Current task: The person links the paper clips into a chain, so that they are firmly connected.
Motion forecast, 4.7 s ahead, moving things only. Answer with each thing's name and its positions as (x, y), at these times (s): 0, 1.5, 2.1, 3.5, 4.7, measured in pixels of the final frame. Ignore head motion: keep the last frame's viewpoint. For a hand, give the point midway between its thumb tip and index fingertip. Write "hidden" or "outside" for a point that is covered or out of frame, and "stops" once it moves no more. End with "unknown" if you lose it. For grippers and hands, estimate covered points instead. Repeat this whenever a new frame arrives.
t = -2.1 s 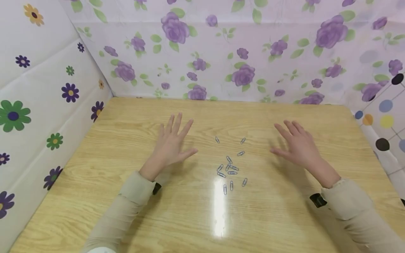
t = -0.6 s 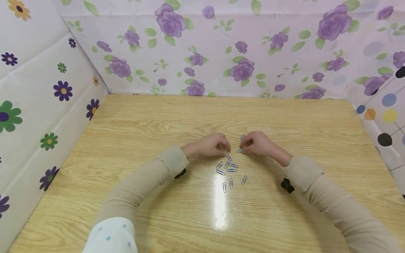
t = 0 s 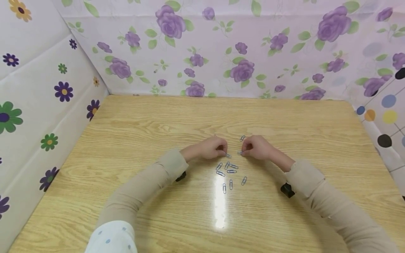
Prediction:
blue paper clip: (228, 155) (231, 144) (229, 146) hidden hidden
blue paper clip: (240, 153) (234, 143) (234, 146) (228, 141) (228, 140)
left hand: (222, 154) (228, 141) (227, 146) (221, 142) (221, 140)
right hand: (240, 153) (234, 145) (234, 145) (241, 139) (239, 144)

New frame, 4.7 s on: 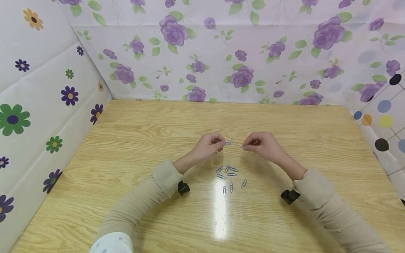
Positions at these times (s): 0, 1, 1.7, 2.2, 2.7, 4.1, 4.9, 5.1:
blue paper clip: (244, 146) (235, 143) (235, 145) (233, 146) (229, 144) (230, 146) stops
blue paper clip: (244, 183) (244, 183) (244, 183) (244, 183) (244, 183) (245, 182) (244, 160) (244, 159)
right hand: (239, 147) (235, 144) (234, 144) (235, 146) (239, 161) (242, 180) (237, 158) (239, 155)

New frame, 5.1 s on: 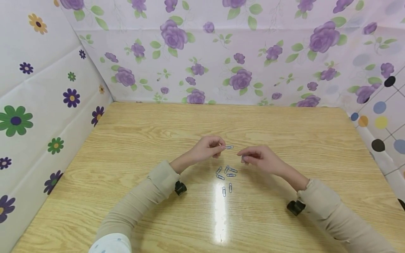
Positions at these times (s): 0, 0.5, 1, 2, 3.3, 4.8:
blue paper clip: (242, 160) (238, 153) (232, 147) (233, 148) (226, 149) (227, 150)
blue paper clip: (233, 170) (233, 170) (233, 170) (233, 170) (233, 170) (238, 160)
right hand: (238, 155) (236, 152) (231, 148) (233, 149) (232, 156) (233, 158)

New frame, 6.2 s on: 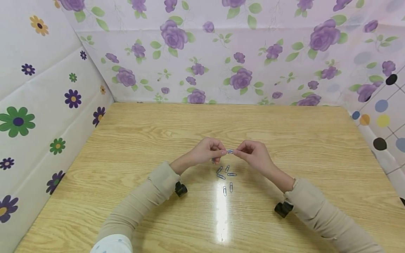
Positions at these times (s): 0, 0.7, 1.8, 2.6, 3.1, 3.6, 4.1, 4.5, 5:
blue paper clip: (232, 152) (235, 151) (232, 152) (228, 149) stops
blue paper clip: (232, 174) (232, 174) (232, 174) (232, 174) (232, 174) (231, 176) (232, 170) (234, 163) (231, 152)
right hand: (231, 152) (235, 151) (233, 154) (233, 161) (230, 172) (228, 175) (228, 168) (231, 162) (229, 152)

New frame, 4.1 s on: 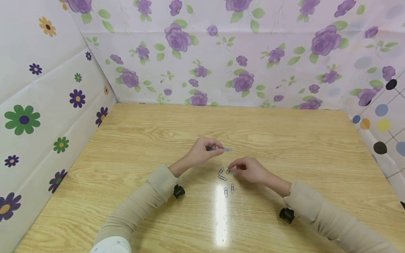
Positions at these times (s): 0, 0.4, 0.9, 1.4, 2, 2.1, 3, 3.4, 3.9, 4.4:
blue paper clip: (234, 171) (236, 164) (233, 153) (232, 151) (232, 152) (233, 152) (234, 152) (232, 153) (229, 150) (223, 147)
right hand: (230, 169) (233, 163) (230, 153) (231, 152) (231, 154) (232, 154) (234, 151) (233, 151) (232, 152) (228, 166)

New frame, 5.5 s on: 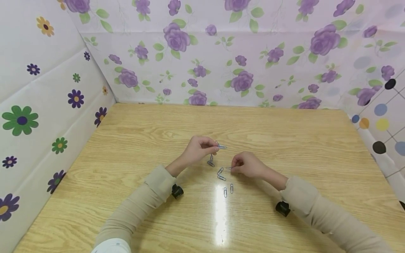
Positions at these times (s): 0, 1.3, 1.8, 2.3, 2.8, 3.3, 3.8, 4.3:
blue paper clip: (228, 169) (227, 149) (230, 149) (230, 149) (228, 151) (228, 151) (226, 149) (225, 149)
right hand: (229, 169) (226, 152) (230, 150) (230, 151) (228, 152) (227, 151) (230, 155) (230, 174)

